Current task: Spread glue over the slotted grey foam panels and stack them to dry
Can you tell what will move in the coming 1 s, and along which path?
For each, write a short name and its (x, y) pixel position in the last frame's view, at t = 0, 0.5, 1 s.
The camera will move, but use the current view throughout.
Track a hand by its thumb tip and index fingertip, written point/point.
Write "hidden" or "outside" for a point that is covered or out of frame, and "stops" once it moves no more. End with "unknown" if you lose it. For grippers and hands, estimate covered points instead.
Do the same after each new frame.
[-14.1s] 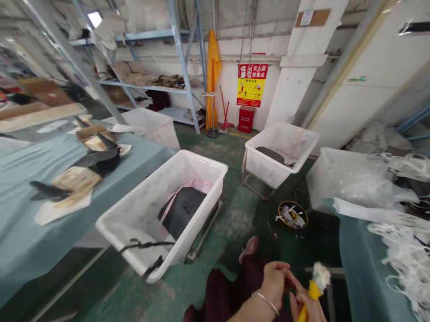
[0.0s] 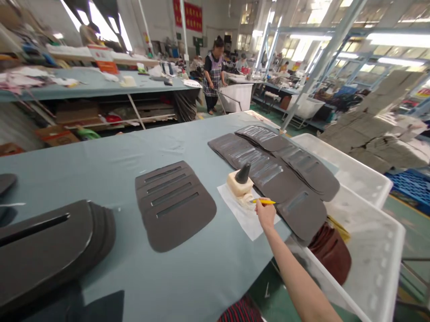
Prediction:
dark green fabric piece: (44, 306) outside outside

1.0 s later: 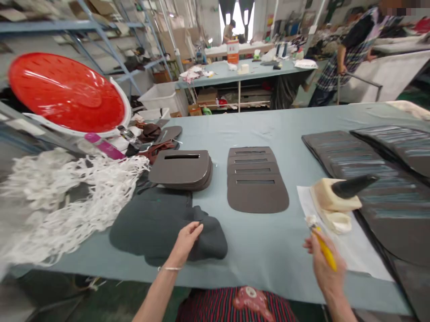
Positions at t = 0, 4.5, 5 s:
yellow-handled glue brush: hidden (212, 183) (133, 162)
dark green fabric piece: (178, 231) (255, 205) (255, 205)
left hand: (204, 226)/(206, 227) (174, 204)/(178, 205) (170, 182)/(169, 173)

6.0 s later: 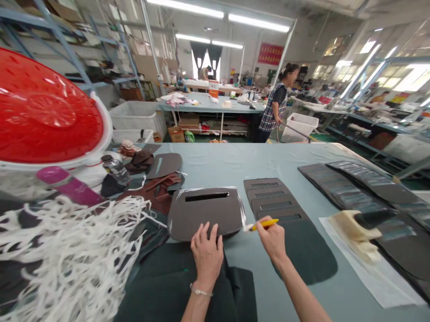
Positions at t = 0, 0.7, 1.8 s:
yellow-handled glue brush: (261, 224) (179, 226) (238, 197)
left hand: (218, 235)/(218, 223) (185, 257)/(192, 246) (207, 225)/(204, 214)
right hand: (259, 217)/(259, 221) (175, 225)/(175, 228) (231, 194)/(229, 196)

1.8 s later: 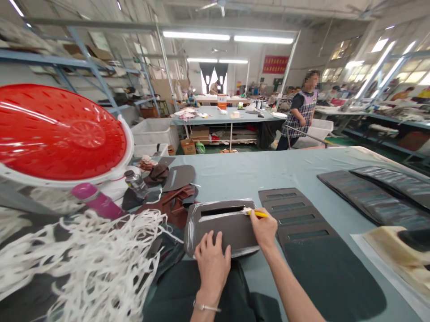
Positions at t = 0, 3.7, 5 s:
yellow-handled glue brush: (256, 213) hidden outside

